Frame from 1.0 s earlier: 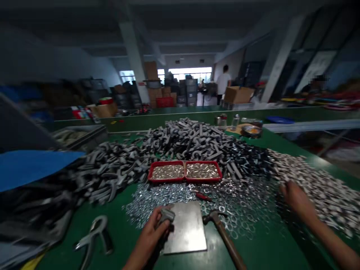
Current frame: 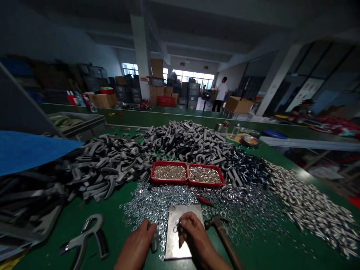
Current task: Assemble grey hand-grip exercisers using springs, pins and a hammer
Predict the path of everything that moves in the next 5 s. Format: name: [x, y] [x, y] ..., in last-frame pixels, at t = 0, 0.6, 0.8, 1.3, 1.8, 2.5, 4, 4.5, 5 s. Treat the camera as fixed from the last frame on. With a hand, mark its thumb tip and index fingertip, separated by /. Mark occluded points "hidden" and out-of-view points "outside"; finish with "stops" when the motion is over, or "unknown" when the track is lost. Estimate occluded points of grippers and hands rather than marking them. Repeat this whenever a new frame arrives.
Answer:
grey gripper handle with adjustment slot: [154, 240] [158, 233] [158, 242] [168, 239] [167, 248] [172, 227] [174, 229] [180, 233] [186, 238]
steel coil spring: [180, 224] [176, 232] [192, 218] [182, 239] [182, 243] [189, 225] [172, 211] [175, 218] [179, 226]
left hand: [143, 241]/[155, 236] [167, 227]/[167, 223] [162, 237]/[170, 230] [177, 237]/[178, 234] [181, 241]/[179, 242] [172, 234]/[172, 218] [178, 214]/[179, 221] unknown
right hand: [181, 219]/[180, 222] [181, 219]/[181, 224] [195, 208]/[195, 212] [187, 231]/[187, 240] [187, 236]/[186, 239] [189, 223]/[189, 221] unknown

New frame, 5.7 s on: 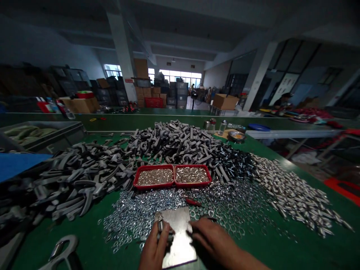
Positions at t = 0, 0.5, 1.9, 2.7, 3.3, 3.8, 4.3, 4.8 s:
grey gripper handle with adjustment slot: [167, 235] [171, 235] [171, 242] [168, 253] [167, 250] [167, 254] [162, 247] [167, 247]
steel coil spring: [160, 224] [164, 220] [167, 228] [163, 243] [163, 238] [166, 245] [158, 232] [164, 235]
black-knobbed adjusting screw: hidden hidden [180, 242] [176, 258] [174, 251] [174, 254] [167, 249] [172, 244]
left hand: [167, 224]/[168, 226] [168, 217]/[172, 225] [159, 239]/[164, 239] [160, 244]/[164, 248] [160, 238]/[165, 234] [165, 245]/[168, 245] [160, 230]/[160, 239] [165, 234]/[164, 240]
right hand: [199, 226]/[194, 218] [235, 175]/[237, 174] [171, 247]/[171, 254] [167, 248]/outside [167, 250]/outside [168, 246]/outside [164, 244]/outside [165, 241]/outside

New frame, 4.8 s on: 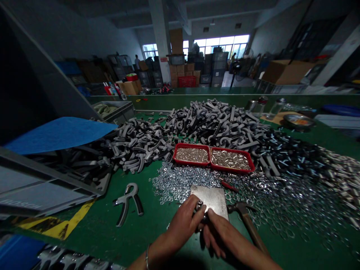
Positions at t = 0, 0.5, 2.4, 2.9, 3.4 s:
grey gripper handle with adjustment slot: [201, 216] [201, 216] hidden [204, 203] [203, 204]
wooden-handled claw hammer: [251, 227] [251, 227] hidden hidden [264, 219]
steel coil spring: [199, 206] [196, 203] hidden [212, 198] [211, 199]
right hand: [206, 213]/[202, 235] [204, 221]/[207, 225] unknown

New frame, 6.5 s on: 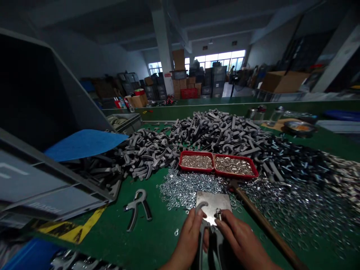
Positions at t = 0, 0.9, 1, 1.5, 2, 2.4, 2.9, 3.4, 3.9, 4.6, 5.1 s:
grey gripper handle with adjustment slot: [218, 234] [221, 252] [222, 256] [204, 220] [203, 216] [203, 216] [203, 216] [211, 225] [210, 225] [210, 227] [217, 222]
grey hooked gripper handle: [201, 227] [210, 235] [213, 239] [211, 204] [205, 202] [205, 202] [205, 202] [202, 210] [204, 210] [212, 202] [210, 203]
wooden-handled claw hammer: [256, 214] [256, 214] [256, 214] [256, 214] [256, 214] [256, 214] [256, 214] [256, 214] [256, 214] [249, 202] [243, 212]
steel coil spring: [218, 214] [227, 232] [229, 239] [219, 211] [219, 209] stops
black-knobbed adjusting screw: hidden hidden hidden [218, 230] [216, 227] [216, 227] [216, 227] [225, 225] [226, 227] stops
left hand: [201, 211]/[208, 218] [218, 239]/[216, 226] [224, 250]/[220, 231] [216, 200]/[211, 200] [230, 167]/[229, 162] [229, 166]/[227, 162] [201, 193]/[202, 195] [196, 205]/[198, 205] [201, 202]/[203, 205] [211, 206]/[211, 209] [214, 223]/[216, 210]
right hand: [219, 221]/[216, 221] [220, 236]/[213, 238] [220, 241]/[213, 242] [236, 175]/[235, 177] [232, 165]/[233, 166] [235, 162]/[234, 162] [243, 168]/[244, 168] [222, 197]/[223, 203] [222, 195]/[223, 203] [244, 205]/[247, 204] [246, 221]/[241, 219]

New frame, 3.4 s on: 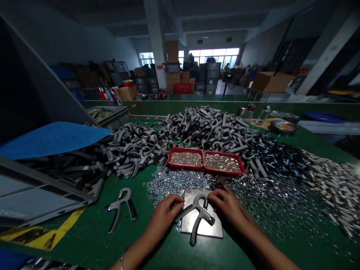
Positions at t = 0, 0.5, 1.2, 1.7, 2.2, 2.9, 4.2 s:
grey gripper handle with adjustment slot: [198, 222] [197, 223] [197, 224] [204, 219] [202, 215] [191, 217] [193, 215]
grey hooked gripper handle: [190, 208] [192, 208] [200, 200] [199, 200] [198, 201] [204, 216] [205, 220]
wooden-handled claw hammer: [232, 197] [232, 197] [236, 200] [228, 211] [237, 210] [243, 216] [243, 216]
red-handled awl: hidden hidden hidden [222, 185] [222, 185] hidden [210, 189]
steel coil spring: [206, 203] [207, 205] [207, 205] [206, 205] [205, 204] [193, 198] [194, 199]
left hand: [183, 204]/[184, 204] [188, 201]/[190, 203] [198, 204]/[198, 208] [201, 221]/[203, 208] [201, 217]/[195, 191] [191, 216]/[190, 202] [193, 216]/[191, 204]
right hand: [209, 195]/[210, 201] [209, 193]/[210, 201] [231, 202]/[233, 201] [231, 218]/[226, 215] [237, 214]/[231, 214] [220, 183]/[220, 182] [204, 188]/[204, 191]

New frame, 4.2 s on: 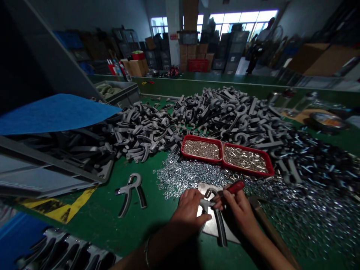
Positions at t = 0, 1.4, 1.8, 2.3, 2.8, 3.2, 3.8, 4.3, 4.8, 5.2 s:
grey gripper handle with adjustment slot: [205, 210] [204, 212] [204, 209] [203, 208] [205, 210] [208, 212] [209, 221] [210, 231] [210, 216] [210, 216]
grey hooked gripper handle: [219, 218] [219, 217] [218, 217] [217, 217] [219, 218] [222, 220] stops
red-handled awl: [231, 190] [232, 193] [232, 197] [230, 201] [255, 178] [235, 193] [237, 192] [238, 194] [237, 195] hidden
left hand: [208, 215]/[206, 201] [207, 219]/[206, 201] [206, 219]/[206, 201] [208, 221]/[206, 202] [207, 218]/[206, 203] [210, 215]/[213, 205] [213, 203]/[211, 205] [216, 202]/[214, 202] [194, 183]/[197, 182] [201, 177]/[201, 176]
right hand: [226, 189]/[225, 191] [225, 195]/[225, 194] [223, 199]/[224, 197] [220, 201]/[220, 199] [247, 181]/[237, 186] [230, 194]/[226, 197] [232, 192]/[229, 197] [233, 195]/[229, 198] [234, 195]/[229, 198] [240, 179]/[241, 178]

